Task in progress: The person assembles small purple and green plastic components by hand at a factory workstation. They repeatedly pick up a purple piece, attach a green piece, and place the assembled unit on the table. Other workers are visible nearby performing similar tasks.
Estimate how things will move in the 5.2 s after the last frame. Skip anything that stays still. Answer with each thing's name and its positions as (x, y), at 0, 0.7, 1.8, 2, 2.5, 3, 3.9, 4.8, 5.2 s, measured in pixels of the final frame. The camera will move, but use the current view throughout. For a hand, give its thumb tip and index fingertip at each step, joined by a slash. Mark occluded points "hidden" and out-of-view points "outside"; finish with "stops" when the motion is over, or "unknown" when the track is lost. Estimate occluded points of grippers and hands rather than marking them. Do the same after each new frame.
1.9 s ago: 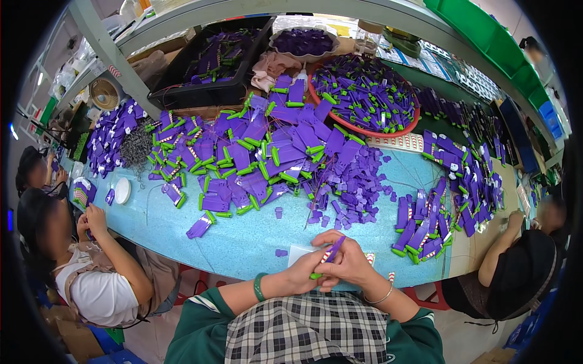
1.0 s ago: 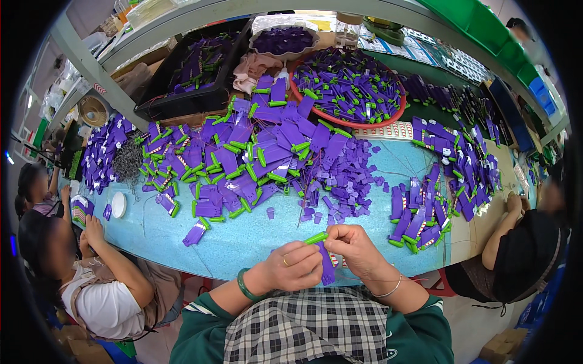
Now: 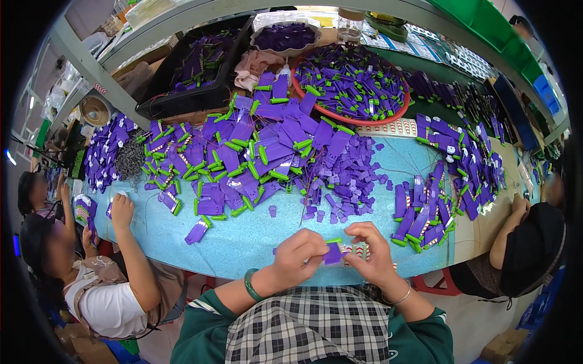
purple plastic body with green end: (332, 252) (346, 230) (332, 242) (331, 243) (315, 249) (293, 246) (318, 246) (439, 178) (416, 178)
purple plastic body with green end: (199, 230) (199, 230) (199, 230) (199, 230) (199, 230) (199, 230) (199, 230) (191, 220) (188, 215)
small purple plastic cap: hidden hidden hidden hidden hidden (344, 217) (325, 240) hidden hidden
left hand: (323, 251)/(326, 250) (316, 200)/(320, 194) (313, 242)/(315, 232) (313, 243)/(316, 234) (322, 256)/(324, 251) (300, 253)/(298, 251) (326, 252)/(324, 245) (220, 223)/(208, 216) (190, 223)/(185, 220)
right hand: (347, 245)/(350, 241) (350, 241)/(345, 226) (344, 249)/(343, 236) (343, 250)/(337, 239) (329, 266)/(327, 241) (346, 229)/(349, 227) (330, 240)/(334, 238) (437, 192)/(441, 183) (346, 255)/(346, 242)

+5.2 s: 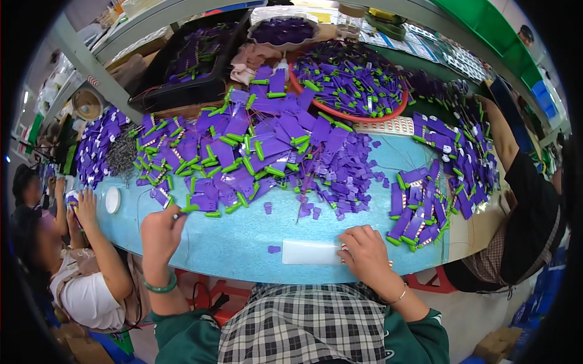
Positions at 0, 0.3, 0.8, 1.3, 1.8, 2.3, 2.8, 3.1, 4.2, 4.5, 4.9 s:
purple plastic body with green end: (181, 212) (258, 241) (309, 237) (307, 230) (313, 226) (315, 227) (314, 229) (315, 231) (324, 258) (318, 248) (328, 259)
red and white teeth sticker: (343, 257) (341, 259) (339, 246) (326, 236) (328, 232) (329, 232) (328, 235) (328, 236) (321, 259) (327, 244) (338, 258)
left hand: (183, 221)/(178, 217) (237, 236)/(253, 225) (318, 246)/(320, 240) (321, 243)/(323, 239) (317, 237)/(324, 218) (318, 246)/(324, 219) (322, 250)/(328, 223) (327, 246)/(330, 229) (328, 244)/(335, 264) (309, 246)/(311, 251) (315, 257)/(316, 264)
right hand: (342, 252)/(342, 240) (340, 250)/(342, 246) (342, 252)/(346, 245) (330, 244)/(334, 232) (324, 240)/(329, 236) (325, 241)/(331, 238) (324, 242)/(331, 241) (325, 242)/(332, 243) (332, 243)/(318, 247) (332, 240)/(323, 234) (321, 241)/(322, 248)

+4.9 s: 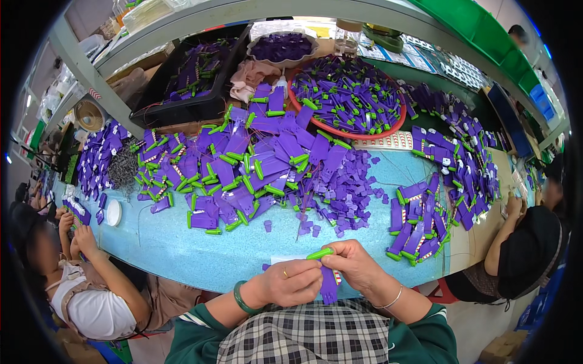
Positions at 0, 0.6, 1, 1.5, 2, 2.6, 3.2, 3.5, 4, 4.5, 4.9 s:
purple plastic body with green end: (327, 276) (319, 258) (344, 239) (322, 243) (325, 276) (298, 268) (239, 235) (309, 251) (315, 260) (338, 273) (362, 253)
red and white teeth sticker: (336, 275) hidden hidden hidden (330, 273) (295, 259) (251, 239) (275, 249) (313, 263) (346, 273) hidden
small purple plastic cap: hidden hidden hidden hidden hidden hidden (321, 225) (322, 256) (322, 255) hidden hidden
left hand: (314, 274)/(315, 281) (313, 259)/(311, 257) (292, 214)/(295, 206) (301, 243)/(301, 232) (318, 277)/(321, 268) (300, 275)/(298, 269) (244, 232)/(248, 225) (312, 256)/(311, 256) (319, 265)/(315, 262) (322, 268)/(320, 258) (194, 226)/(194, 216)
right hand: (320, 258)/(321, 265) (342, 263)/(340, 261) (345, 251)/(344, 241) (332, 253)/(330, 237) (333, 282)/(328, 271) (324, 262)/(331, 258) (326, 232)/(328, 231) (328, 254)/(330, 252) (322, 258)/(327, 257) (346, 250)/(348, 250) (389, 236)/(391, 223)

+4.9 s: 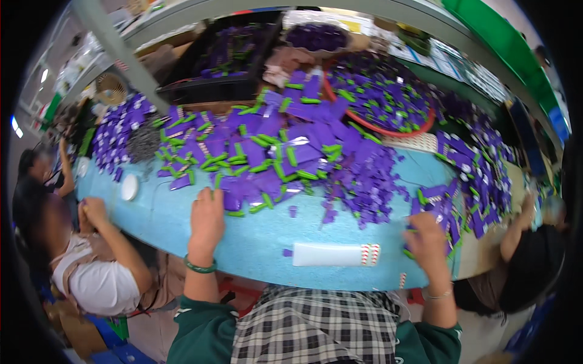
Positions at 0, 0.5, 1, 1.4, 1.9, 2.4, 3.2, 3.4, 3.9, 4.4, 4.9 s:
purple plastic body with green end: (382, 247) (412, 225) stops
purple plastic body with green end: (216, 198) (329, 240) (334, 247) (329, 236) (331, 229) (334, 232) (336, 242) (338, 245) (344, 257) stops
white sticker backing sheet: (334, 255) (323, 252) stops
red and white teeth sticker: (364, 255) (357, 253) (349, 250) (346, 237) (348, 240) (346, 239) (349, 245) (344, 253) (349, 266) (354, 261) hidden
left hand: (216, 205)/(217, 195) (330, 245)/(337, 239) (345, 256)/(343, 255) (341, 246)/(341, 246) (333, 236)/(338, 222) (336, 243)/(345, 226) (345, 254)/(349, 241) (336, 242)/(348, 252) (347, 253)/(344, 264) (335, 262)/(337, 267) (333, 258)/(336, 257)
right hand: (408, 234)/(412, 221) (348, 254)/(349, 247) (358, 247)/(362, 240) (346, 250)/(349, 240) (344, 246)/(349, 245) (342, 246)/(348, 245) (345, 248)/(354, 247) (336, 256)/(341, 235) (359, 236)/(342, 235) (347, 243)/(348, 251) (356, 267)/(355, 285)

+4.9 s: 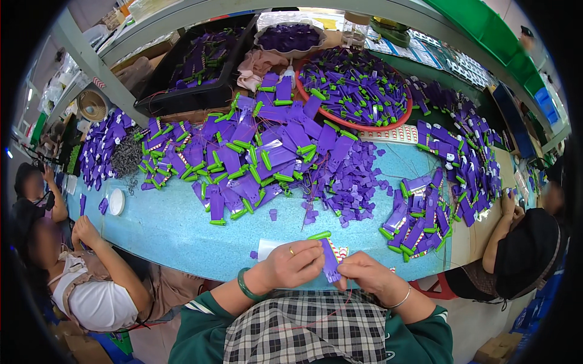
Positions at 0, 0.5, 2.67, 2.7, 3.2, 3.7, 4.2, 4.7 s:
purple plastic body with green end: (328, 258) (344, 226) (261, 220) (264, 220) (279, 223) (310, 239) (316, 240) (320, 247)
small purple plastic cap: hidden hidden (347, 219) (347, 219) (340, 226) (324, 244) (322, 247) (327, 242)
left hand: (316, 258)/(318, 257) (302, 198)/(302, 192) (264, 216)/(270, 212) (265, 217)/(272, 213) (282, 220)/(286, 216) (321, 244)/(319, 235) (322, 246)/(322, 242) (328, 255)/(322, 247)
right hand: (340, 266)/(341, 284) (345, 237)/(342, 228) (349, 220)/(355, 213) (349, 221)/(355, 214) (342, 230)/(345, 230) (325, 248)/(325, 241) (328, 247)/(328, 242) (328, 245)/(334, 241)

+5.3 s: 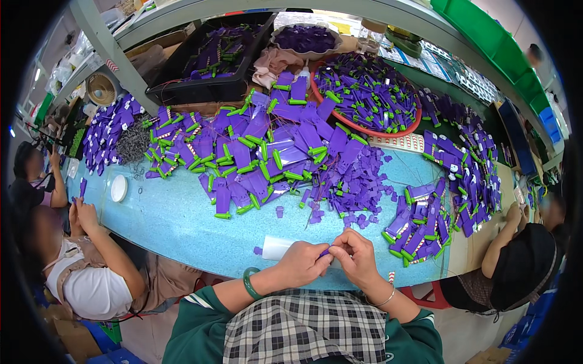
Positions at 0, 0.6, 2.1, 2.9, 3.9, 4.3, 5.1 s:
purple plastic body with green end: (222, 200) (220, 197) (321, 234) (320, 238) (332, 257) (324, 250) (331, 263)
red and white teeth sticker: (346, 260) (346, 260) (334, 240) (333, 244) (321, 262) (333, 246) (340, 258)
left hand: (334, 258)/(331, 258) (225, 207)/(211, 189) (323, 243)/(331, 226) (329, 253)/(334, 237) (333, 252)/(329, 274) (316, 250)/(318, 249) (318, 263)/(323, 265)
right hand: (330, 248)/(334, 247) (385, 241)/(390, 228) (330, 246)/(335, 244) (332, 248)/(336, 248) (322, 259)/(320, 248) (337, 243)/(330, 239) (336, 273)/(336, 291)

